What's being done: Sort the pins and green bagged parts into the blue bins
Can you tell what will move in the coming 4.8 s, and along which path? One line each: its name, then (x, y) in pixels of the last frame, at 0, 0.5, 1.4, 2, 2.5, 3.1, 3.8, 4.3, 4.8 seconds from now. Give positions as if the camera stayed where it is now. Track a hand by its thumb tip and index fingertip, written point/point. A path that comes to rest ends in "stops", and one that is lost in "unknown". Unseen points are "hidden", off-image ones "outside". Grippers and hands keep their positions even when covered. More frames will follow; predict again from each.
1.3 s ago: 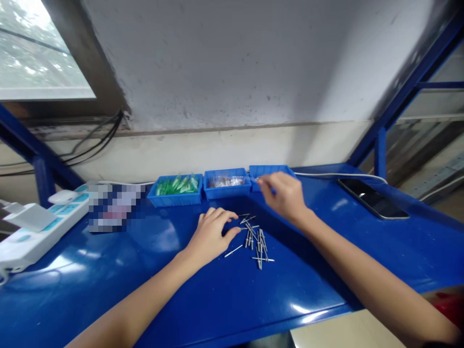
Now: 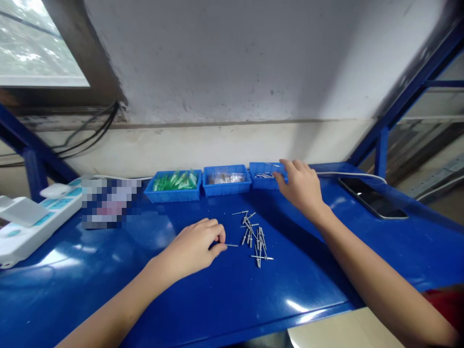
metal pin: (229, 246) (226, 220) hidden hidden hidden hidden hidden hidden hidden
metal pin: hidden hidden (244, 237) (229, 220) (233, 214) (264, 174) hidden hidden hidden
metal pin: (240, 213) (240, 213) (240, 213) hidden hidden (241, 212) (239, 206) (309, 158) hidden
left hand: (225, 246)/(221, 246) (221, 219)/(220, 225) (242, 241)/(240, 240) (222, 219)/(226, 225) (223, 211)/(224, 219) (236, 210)/(236, 214) (232, 204)/(234, 212) (250, 222)/(240, 218) (237, 215)/(243, 211)
right hand: (275, 173)/(276, 167) (231, 221)/(234, 223) (273, 175)/(277, 165) (235, 219)/(234, 218) (234, 216)/(234, 214) (267, 178)/(267, 172) (241, 209)/(240, 206) (312, 164)/(305, 164) (254, 194)/(252, 189)

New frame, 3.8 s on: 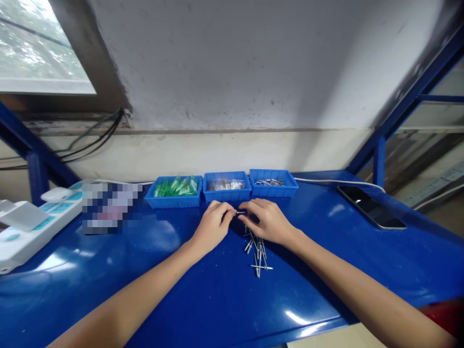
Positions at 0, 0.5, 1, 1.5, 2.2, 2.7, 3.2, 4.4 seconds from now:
metal pin: (240, 213) (310, 167) hidden hidden hidden hidden hidden hidden
metal pin: hidden hidden (245, 220) (238, 215) (240, 211) (244, 207) hidden hidden
metal pin: hidden hidden hidden hidden hidden hidden (245, 224) (240, 209)
left hand: (233, 210)/(234, 218) (250, 229)/(241, 225) (238, 222)/(244, 218) (235, 217)/(234, 216) (235, 214)/(235, 213) (237, 210)/(242, 215) (240, 219)/(239, 220) (235, 211)/(236, 218)
right hand: (242, 216)/(241, 212) (312, 174)/(306, 173) (255, 200)/(253, 195) (244, 217)/(241, 214) (246, 212)/(245, 215) (256, 204)/(254, 205) (260, 197)/(258, 191) (249, 208)/(247, 209)

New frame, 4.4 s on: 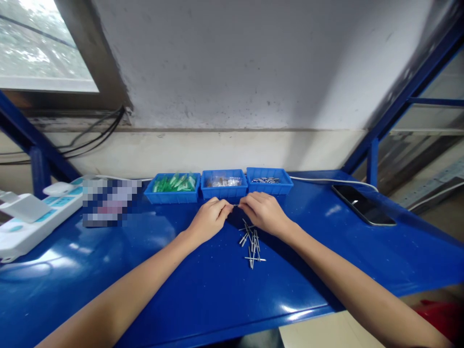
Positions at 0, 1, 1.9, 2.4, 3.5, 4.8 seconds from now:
metal pin: hidden (242, 236) (234, 211) (274, 169) hidden hidden
left hand: (231, 207)/(232, 213) (239, 236)/(237, 237) (228, 212)/(227, 216) (234, 224)/(245, 224) (228, 207)/(230, 215) (230, 209)/(230, 211)
right hand: (244, 203)/(243, 205) (252, 196)/(250, 191) (240, 209)/(241, 211) (274, 176)/(276, 180) (242, 209)/(240, 208) (242, 208)/(241, 211)

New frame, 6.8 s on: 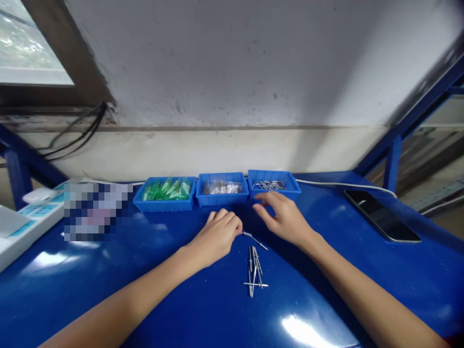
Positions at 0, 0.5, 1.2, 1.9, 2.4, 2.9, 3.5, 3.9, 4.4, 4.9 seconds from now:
metal pin: (246, 234) (238, 219) hidden hidden hidden hidden hidden hidden hidden hidden
metal pin: (260, 245) (260, 245) (259, 244) (242, 214) (283, 180) hidden hidden hidden hidden hidden
metal pin: hidden hidden hidden hidden hidden (233, 246) (233, 232) (235, 225) hidden hidden
metal pin: hidden hidden hidden hidden hidden hidden hidden hidden (250, 278) (229, 234)
left hand: (239, 230)/(240, 235) (231, 219)/(234, 220) (254, 238)/(254, 241) (235, 215)/(237, 216) (238, 246)/(255, 247) (232, 242)/(232, 246) (228, 227)/(227, 226) (226, 224)/(227, 233) (250, 289)/(249, 280) (220, 235)/(220, 244)
right hand: (257, 207)/(256, 200) (244, 220)/(243, 222) (280, 185)/(280, 178) (248, 215)/(246, 217) (284, 185)/(284, 183) (250, 218)/(246, 210) (240, 233)/(238, 234) (239, 231)/(238, 227) (281, 184)/(289, 174) (238, 242)/(236, 236)

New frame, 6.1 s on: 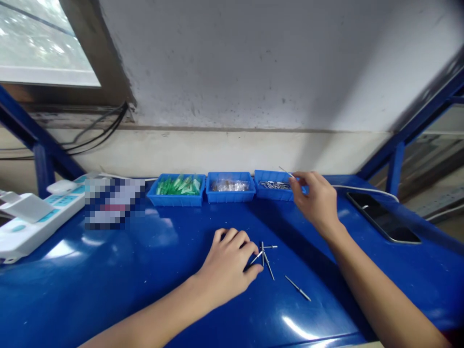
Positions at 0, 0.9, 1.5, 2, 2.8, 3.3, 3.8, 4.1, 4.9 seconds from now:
metal pin: (256, 257) (243, 225) hidden hidden hidden hidden hidden hidden hidden
metal pin: (298, 288) (298, 288) (309, 298) (271, 248) (237, 235) (294, 172) hidden hidden hidden
metal pin: (269, 267) (269, 267) (269, 267) (269, 267) (269, 267) (269, 267) (253, 236) (241, 224) (232, 227)
left hand: (261, 266)/(256, 256) (236, 228)/(236, 233) (316, 325)/(309, 311) (260, 263)/(274, 263) (228, 231)/(231, 242) (254, 262)/(275, 257) (232, 239)/(233, 243) (236, 243)/(237, 237) (226, 230)/(227, 243)
right hand: (293, 185)/(293, 181) (248, 230)/(245, 227) (290, 186)/(293, 180) (263, 211)/(257, 207) (239, 240)/(238, 236) (300, 185)/(299, 179) (262, 247)/(260, 244) (251, 236)/(249, 238) (244, 236)/(241, 237)

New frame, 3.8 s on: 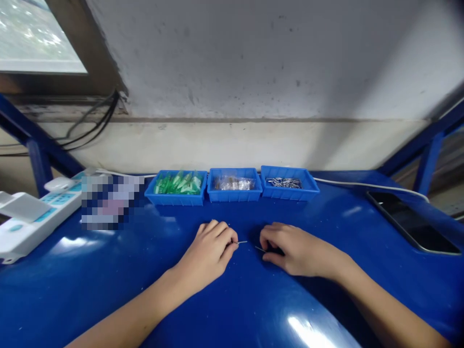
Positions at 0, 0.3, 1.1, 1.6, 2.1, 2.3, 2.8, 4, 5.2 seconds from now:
blue bin of clear bagged parts: (234, 185) (234, 185) (234, 185) (234, 185) (234, 185) (234, 185) (234, 185) (234, 185) (236, 212)
blue bin of metal pins: (289, 184) (289, 184) (289, 184) (289, 184) (289, 184) (289, 184) (289, 184) (289, 184) (298, 195)
metal pin: (261, 249) (246, 237) (235, 247) (314, 182) hidden hidden hidden hidden hidden
left hand: (236, 245)/(237, 248) (241, 250)/(241, 242) (229, 237)/(230, 251) (219, 251)/(219, 250) (221, 239)/(222, 247) (224, 239)/(225, 250) (228, 243)/(230, 252) (226, 235)/(227, 251) (239, 251)/(229, 224)
right hand: (269, 255)/(268, 251) (257, 242)/(254, 245) (250, 245)/(246, 245) (317, 187)/(320, 180) (247, 250)/(242, 243) (247, 245)/(243, 245) (250, 244)/(245, 242) (247, 241)/(246, 243) (311, 198)/(317, 187)

